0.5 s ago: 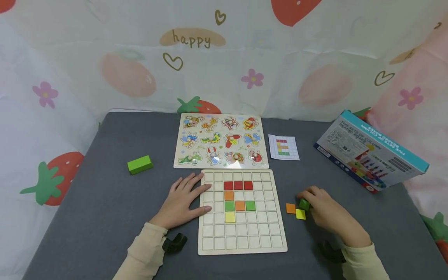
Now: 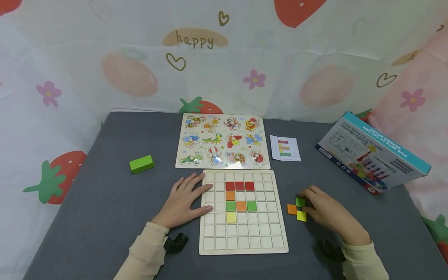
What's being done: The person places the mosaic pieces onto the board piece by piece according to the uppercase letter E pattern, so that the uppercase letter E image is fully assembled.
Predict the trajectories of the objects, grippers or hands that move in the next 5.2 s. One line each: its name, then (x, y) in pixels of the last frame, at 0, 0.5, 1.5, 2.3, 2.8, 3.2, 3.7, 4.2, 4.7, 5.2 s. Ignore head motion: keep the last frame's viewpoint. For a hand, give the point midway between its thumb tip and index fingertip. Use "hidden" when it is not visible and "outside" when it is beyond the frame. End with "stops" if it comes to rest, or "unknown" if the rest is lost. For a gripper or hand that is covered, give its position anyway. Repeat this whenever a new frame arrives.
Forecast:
green square mosaic tile: (300, 202) (293, 196) (236, 228) (231, 228) stops
yellow square mosaic tile: (302, 216) (302, 216) (302, 216) (302, 216) (302, 216) (302, 216) (301, 216) (301, 215) (300, 212) (271, 216)
right hand: (292, 199) (286, 194) (234, 224) (229, 226) (230, 227) (245, 215) (288, 212) (293, 213) (292, 211) (267, 214)

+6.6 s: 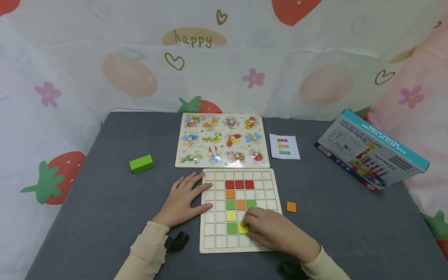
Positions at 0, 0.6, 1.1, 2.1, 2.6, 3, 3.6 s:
orange square mosaic tile: (291, 207) (291, 207) (291, 207) (291, 206) (289, 205) (268, 217) (256, 227)
right hand: (240, 226) (238, 224) (242, 219) (283, 203) (281, 203) (264, 215) (251, 225)

